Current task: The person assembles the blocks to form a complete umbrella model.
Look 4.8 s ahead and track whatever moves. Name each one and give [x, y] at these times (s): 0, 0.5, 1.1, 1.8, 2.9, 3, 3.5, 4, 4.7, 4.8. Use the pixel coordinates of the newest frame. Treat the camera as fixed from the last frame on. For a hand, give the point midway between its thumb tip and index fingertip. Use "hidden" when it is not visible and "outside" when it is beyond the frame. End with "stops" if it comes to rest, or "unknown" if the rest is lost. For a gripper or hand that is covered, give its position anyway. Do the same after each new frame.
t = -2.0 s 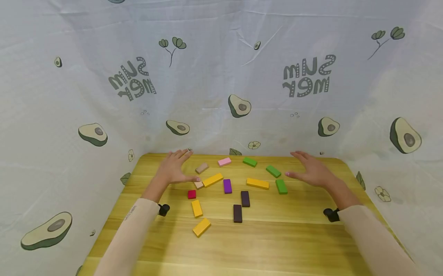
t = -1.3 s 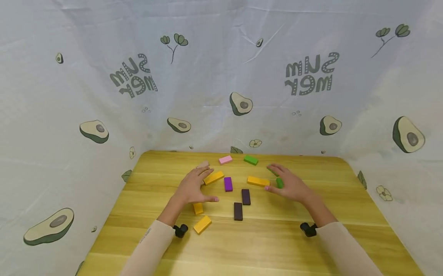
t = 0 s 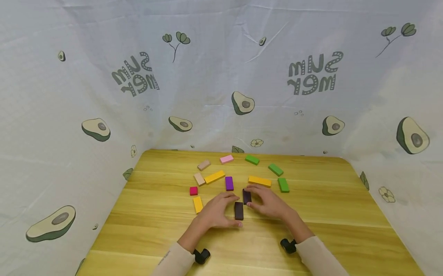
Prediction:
dark brown block: [239, 211] [239, 211] [239, 213] [241, 227] [240, 233] stops
dark brown block: [247, 197] [247, 197] [247, 197] [247, 197] [247, 197] [247, 197] [247, 197] [248, 199] [245, 207] [244, 208]
left hand: [250, 212] [249, 213] [250, 216] [252, 231] [250, 234] stops
right hand: [254, 198] [254, 198] [254, 199] [254, 199] [255, 198] [255, 198] [255, 199] [256, 201] [252, 210] [251, 212]

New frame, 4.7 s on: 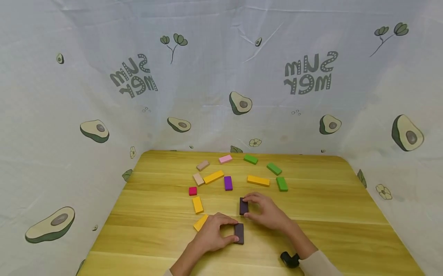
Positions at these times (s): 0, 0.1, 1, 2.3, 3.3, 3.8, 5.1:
dark brown block: [244, 206] [243, 207] [239, 214] stops
left hand: [248, 233] [247, 232] [247, 232] [247, 232] [247, 232] [246, 232] [238, 186]
right hand: [251, 209] [250, 211] [248, 217] [247, 223] stops

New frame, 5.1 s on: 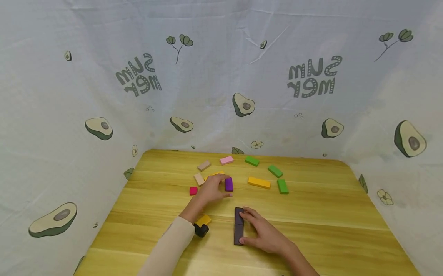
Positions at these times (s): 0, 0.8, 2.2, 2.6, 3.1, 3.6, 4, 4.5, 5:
purple block: [229, 184] [229, 185] [238, 198] stops
left hand: [240, 187] [239, 186] [247, 202] [247, 202] [247, 203] [249, 214] unknown

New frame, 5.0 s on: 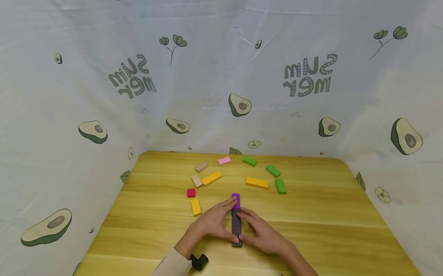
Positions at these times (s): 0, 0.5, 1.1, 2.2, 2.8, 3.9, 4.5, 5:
long yellow block: [257, 182] [257, 182] [256, 182] [254, 184] [246, 190] stops
right hand: [246, 224] [257, 197] [262, 183] [260, 185] [251, 190] [252, 192] stops

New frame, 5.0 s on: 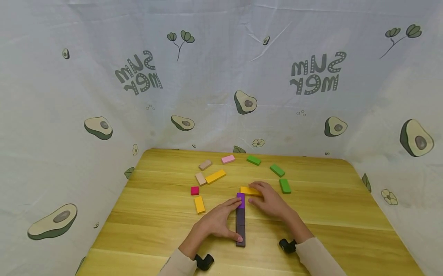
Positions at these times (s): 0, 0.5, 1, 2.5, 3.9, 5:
long yellow block: [215, 176] [215, 176] [215, 176] [215, 176] [222, 179] [231, 189]
right hand: [257, 194] [252, 207] stops

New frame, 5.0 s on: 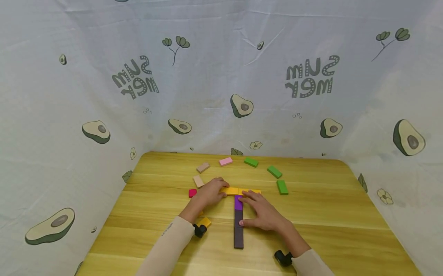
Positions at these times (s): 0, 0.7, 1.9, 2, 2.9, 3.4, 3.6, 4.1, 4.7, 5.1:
green block: [282, 187] [282, 187] [282, 187] [282, 187] [282, 187] [282, 187] [282, 187] [281, 188] [273, 190] [267, 190]
left hand: [236, 192] [237, 192] [248, 214] [249, 215] stops
right hand: [246, 212] [247, 212] [247, 211] [248, 211] [258, 202] [283, 188] [286, 188] [288, 189] [281, 189] [275, 191]

